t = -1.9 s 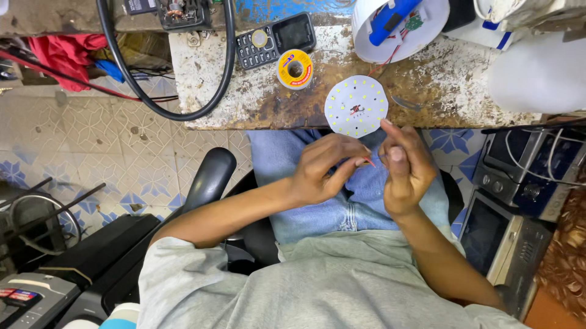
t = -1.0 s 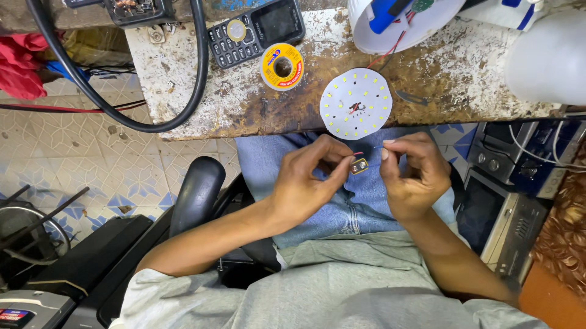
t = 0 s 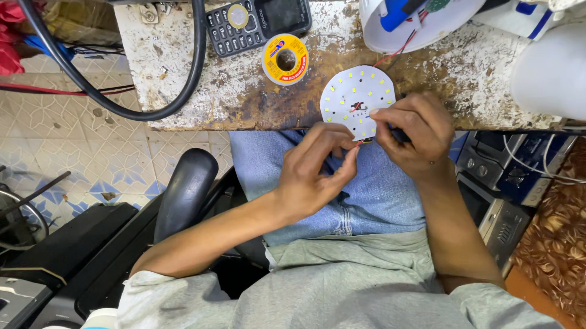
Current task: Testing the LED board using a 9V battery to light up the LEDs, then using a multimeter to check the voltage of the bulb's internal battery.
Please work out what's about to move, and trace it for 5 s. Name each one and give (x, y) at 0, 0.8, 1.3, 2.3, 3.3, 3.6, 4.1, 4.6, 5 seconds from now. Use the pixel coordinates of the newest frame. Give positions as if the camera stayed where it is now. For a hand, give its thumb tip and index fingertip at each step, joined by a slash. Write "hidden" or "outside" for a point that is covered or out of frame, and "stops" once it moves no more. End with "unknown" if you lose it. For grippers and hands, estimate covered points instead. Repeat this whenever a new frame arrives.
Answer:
9V battery with wire clip: (366, 142) hidden hidden (401, 162) (416, 141) (403, 136) (398, 133) stops
left hand: (358, 153)/(355, 154) (350, 134)/(354, 131) (355, 140)/(361, 132) (372, 182)/(370, 178) (387, 160)/(388, 151) (377, 159)/(376, 156) (377, 151)/(377, 149) (375, 147)/(375, 147) (376, 146)/(380, 145)
right hand: (378, 115)/(373, 118) (372, 112)/(365, 117) (374, 114)/(366, 116) (410, 137)/(416, 133) (384, 119)/(389, 116) (375, 119)/(376, 121) (370, 124)/(372, 127) stops

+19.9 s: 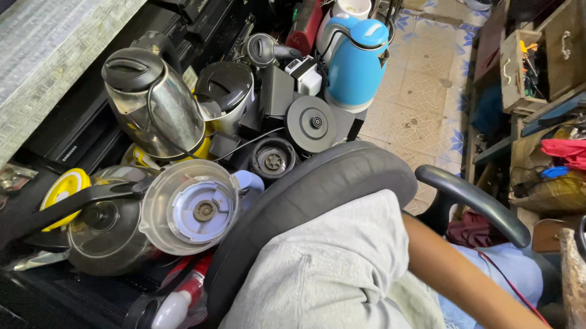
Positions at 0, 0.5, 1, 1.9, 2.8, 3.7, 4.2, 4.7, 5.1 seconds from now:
orange and black multimeter: hidden hidden hidden (520, 326) outside (513, 321) (495, 315) (488, 317) (494, 320)
test probe with red lead: hidden hidden hidden (459, 310) outside outside outside outside outside

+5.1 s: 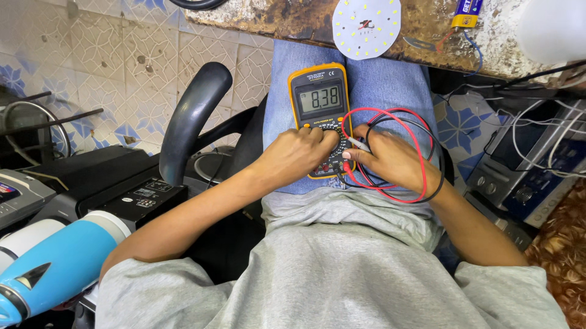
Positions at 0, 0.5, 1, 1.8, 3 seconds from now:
orange and black multimeter: (323, 119) (345, 116) (359, 112) stops
test probe with red lead: (360, 144) (422, 136) (476, 177) (369, 145) outside
test probe with black lead: hidden hidden hidden (413, 104) outside
left hand: (325, 149)/(324, 145) (363, 148)/(353, 141) (407, 171)/(406, 162) (389, 110)/(397, 109) outside
right hand: (347, 156)/(351, 143) (398, 142)/(387, 127) (497, 206)/(435, 163) (388, 115)/(401, 74) outside

